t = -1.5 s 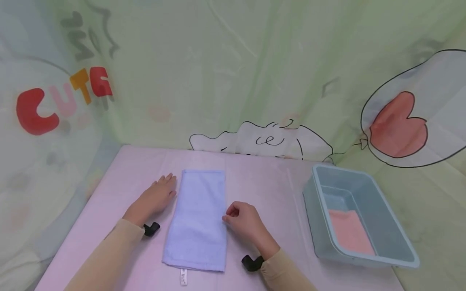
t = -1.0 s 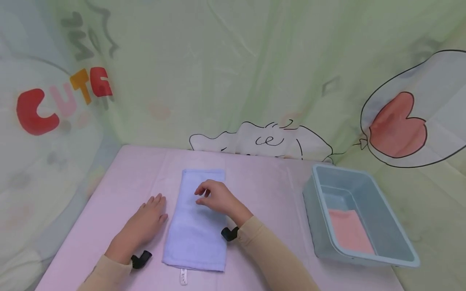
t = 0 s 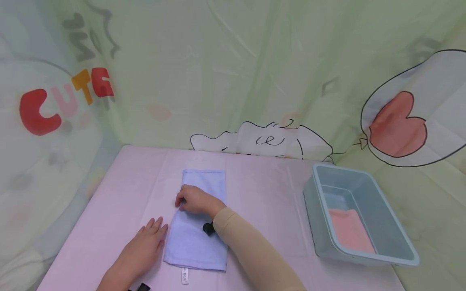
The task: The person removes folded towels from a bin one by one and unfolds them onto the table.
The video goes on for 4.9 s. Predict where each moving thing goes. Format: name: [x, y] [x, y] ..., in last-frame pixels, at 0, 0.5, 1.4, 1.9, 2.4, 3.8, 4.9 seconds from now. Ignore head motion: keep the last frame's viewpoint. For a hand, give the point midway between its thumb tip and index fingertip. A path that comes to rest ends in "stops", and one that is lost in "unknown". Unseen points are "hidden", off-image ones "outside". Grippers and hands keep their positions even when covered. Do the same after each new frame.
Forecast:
light blue towel: [199, 220] [200, 221] [203, 220] [205, 219] [206, 219] [216, 220] [218, 220]
left hand: [177, 234] [180, 234] [190, 236] [198, 241] [204, 241] [193, 240] unknown
right hand: [190, 208] [193, 204] [207, 197] [220, 196] [234, 195] [271, 208] [281, 206]

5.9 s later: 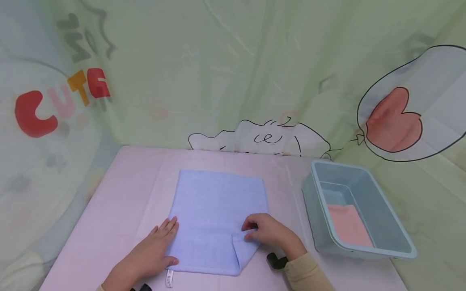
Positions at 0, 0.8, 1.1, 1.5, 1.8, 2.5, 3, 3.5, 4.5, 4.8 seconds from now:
right hand: [256, 234] [271, 244] [274, 245] [276, 248] [277, 250] [241, 203] [233, 197] [239, 193] [248, 187] [249, 184]

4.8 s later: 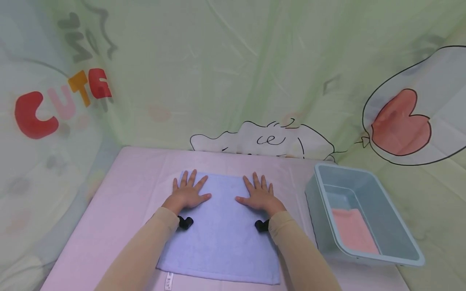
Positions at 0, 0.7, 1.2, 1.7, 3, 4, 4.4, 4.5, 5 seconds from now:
right hand: [251, 186] [249, 196] [239, 232] unknown

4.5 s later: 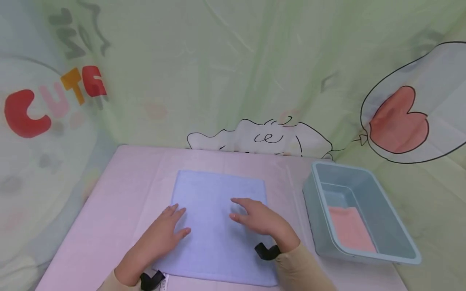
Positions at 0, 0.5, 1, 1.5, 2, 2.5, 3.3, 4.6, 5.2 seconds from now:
light blue towel: [218, 224] [218, 224] [218, 225] [218, 224] [215, 224] [199, 225] [173, 227] [137, 227] [132, 227]
left hand: [199, 220] [181, 205] [182, 204] [183, 208] [178, 209] [162, 210] [134, 213] [90, 213] [89, 215]
right hand: [242, 208] [234, 178] [234, 175] [234, 177] [230, 176] [216, 175] [194, 176] [169, 176] [176, 175]

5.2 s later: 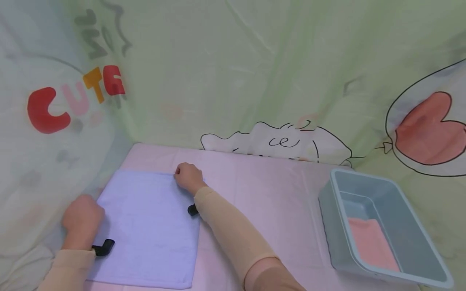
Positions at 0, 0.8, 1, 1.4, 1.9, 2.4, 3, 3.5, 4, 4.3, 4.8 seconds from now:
left hand: [104, 211] [156, 191] [156, 190] [157, 192] [157, 203] [156, 206] [157, 202] [173, 185] [197, 170] [213, 168] [234, 172]
right hand: [188, 176] [196, 177] [197, 176] [195, 174] [184, 193] [188, 198] [195, 195] [224, 197] [256, 201] [281, 210] [328, 227]

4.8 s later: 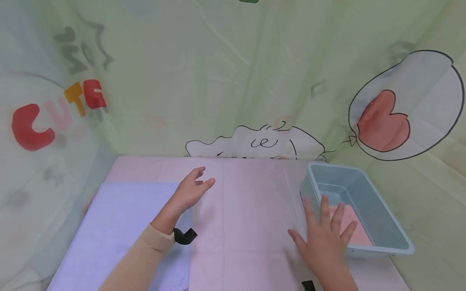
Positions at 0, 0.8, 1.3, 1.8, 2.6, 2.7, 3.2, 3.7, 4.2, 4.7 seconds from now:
blue-gray plastic bin: [352, 209] [352, 209] [352, 209] [352, 209] [351, 208] [350, 208] [341, 209] [322, 212] [308, 215] [301, 217]
left hand: [220, 173] [234, 167] [249, 166] [269, 167] [285, 166] [285, 167] [296, 170] [309, 173] [312, 177] [322, 179]
right hand: [307, 214] [350, 226] [365, 235] [381, 240] [371, 243] [375, 248] [370, 252] [353, 255] [335, 257] [333, 263]

